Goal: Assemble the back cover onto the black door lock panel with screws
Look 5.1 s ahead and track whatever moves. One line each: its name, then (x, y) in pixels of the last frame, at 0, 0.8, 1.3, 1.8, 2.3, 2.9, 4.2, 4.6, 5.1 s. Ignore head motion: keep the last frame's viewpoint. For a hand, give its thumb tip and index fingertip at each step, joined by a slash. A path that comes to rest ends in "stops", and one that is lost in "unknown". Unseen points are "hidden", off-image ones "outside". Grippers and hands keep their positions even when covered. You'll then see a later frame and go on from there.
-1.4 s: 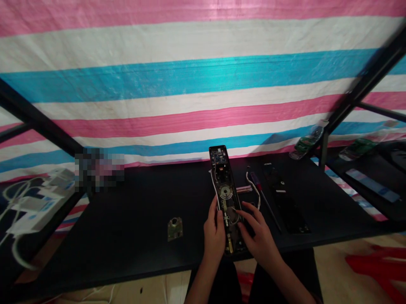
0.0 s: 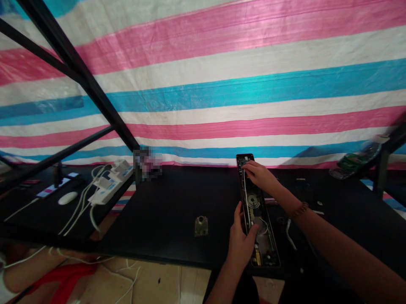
left hand: (254, 225)/(241, 203) (259, 229)/(242, 203) (260, 229)/(240, 203) (248, 220)/(243, 205) stops
right hand: (247, 169)/(240, 170) (243, 172)/(240, 172) (242, 171)/(240, 172) (242, 170)/(239, 173) (242, 171)/(240, 173) (243, 171)/(240, 173) (243, 174)/(241, 172) (247, 197)/(244, 196) (246, 198)/(242, 199)

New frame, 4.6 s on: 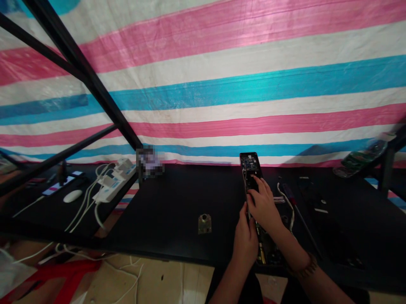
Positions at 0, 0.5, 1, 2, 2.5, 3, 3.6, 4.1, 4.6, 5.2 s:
small metal ring spring: hidden (284, 218) hidden hidden hidden hidden hidden hidden (291, 216) (264, 194)
left hand: (251, 217)/(248, 202) (252, 217)/(248, 202) (250, 216)/(247, 203) (251, 212)/(248, 203) (251, 212)/(248, 203) (251, 212)/(248, 203) (251, 213)/(248, 203) (251, 212)/(248, 202) (220, 213)/(216, 205) (210, 214)/(204, 211)
right hand: (250, 195)/(247, 195) (249, 196)/(246, 197) (257, 192)/(253, 194) (249, 184)/(246, 184) (249, 185)/(246, 186) (249, 185)/(246, 186) (250, 186)/(247, 178) (251, 187)/(249, 180) (292, 216)/(287, 211) (261, 198)/(257, 192)

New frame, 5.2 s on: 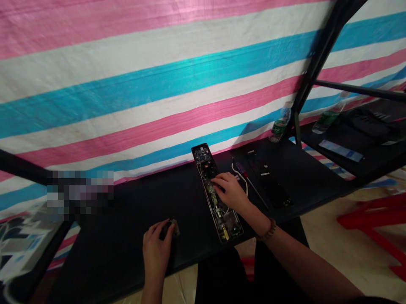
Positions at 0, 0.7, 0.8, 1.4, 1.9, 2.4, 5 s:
small metal plate: (173, 229) (215, 188) (218, 189) (216, 192) (215, 191) (216, 193) (210, 190)
left hand: (173, 224)/(170, 222) (215, 183)/(214, 179) (218, 185)/(217, 180) (215, 187)/(214, 183) (215, 193)/(209, 181) (218, 198)/(212, 184) (89, 196)/(81, 192)
right hand: (216, 187)/(211, 184) (230, 188)/(227, 175) (236, 189)/(232, 180) (230, 162)/(232, 160) (216, 157)/(214, 157) (209, 161)/(209, 164) (244, 195)/(245, 185)

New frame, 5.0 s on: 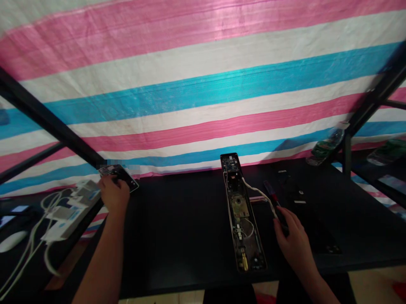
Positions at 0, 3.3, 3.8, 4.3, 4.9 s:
black back cover plate: (306, 211) (237, 247) (235, 251) (244, 218) (241, 220)
white connector cable: (266, 198) (266, 198) (244, 204) (247, 220) (252, 229)
left hand: (124, 183)/(119, 178) (207, 212)/(222, 215) (221, 231)/(209, 217) (258, 291)/(257, 269) (241, 220)/(227, 204)

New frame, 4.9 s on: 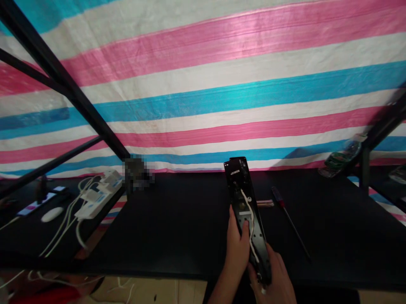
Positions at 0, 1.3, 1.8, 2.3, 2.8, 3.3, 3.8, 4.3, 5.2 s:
red and purple screwdriver: (286, 212) (286, 212) (286, 212) (286, 212) (286, 209) (303, 209) (321, 211) (326, 242) (331, 244)
small black screw: hidden hidden hidden hidden hidden hidden hidden (251, 241) (263, 263)
left hand: (247, 219)/(234, 203) (245, 215)/(233, 198) (243, 218)/(234, 202) (240, 194)/(239, 194) (231, 174)/(234, 176) (215, 219)/(217, 215) (217, 217)/(219, 218) (247, 241)/(251, 240) (259, 266)/(263, 266)
right hand: (252, 262)/(260, 244) (260, 229)/(258, 217) (258, 229)/(257, 216) (258, 229)/(255, 219) (287, 213)/(293, 213) (302, 215)/(301, 222) (314, 217)/(315, 220) (301, 240)/(290, 238) (301, 252)/(296, 253)

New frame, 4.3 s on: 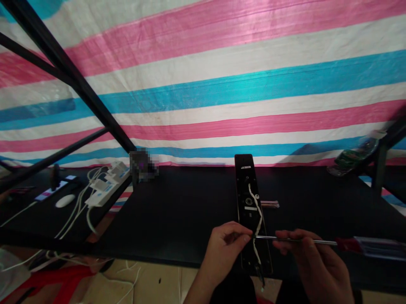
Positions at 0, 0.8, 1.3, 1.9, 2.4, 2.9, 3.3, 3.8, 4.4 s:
red and purple screwdriver: (333, 243) (338, 245) (332, 251) (325, 257) (304, 166) (279, 143) (268, 137) (266, 137) (271, 138)
small black screw: (253, 236) (264, 259) (263, 267) (255, 229) (255, 160) (252, 154) hidden hidden hidden
left hand: (249, 236)/(253, 236) (260, 262)/(265, 262) (261, 273)/(260, 267) (250, 228)/(248, 229) (247, 202)/(239, 192) (244, 206)/(237, 196) stops
right hand: (305, 239)/(293, 236) (305, 251)/(300, 251) unknown

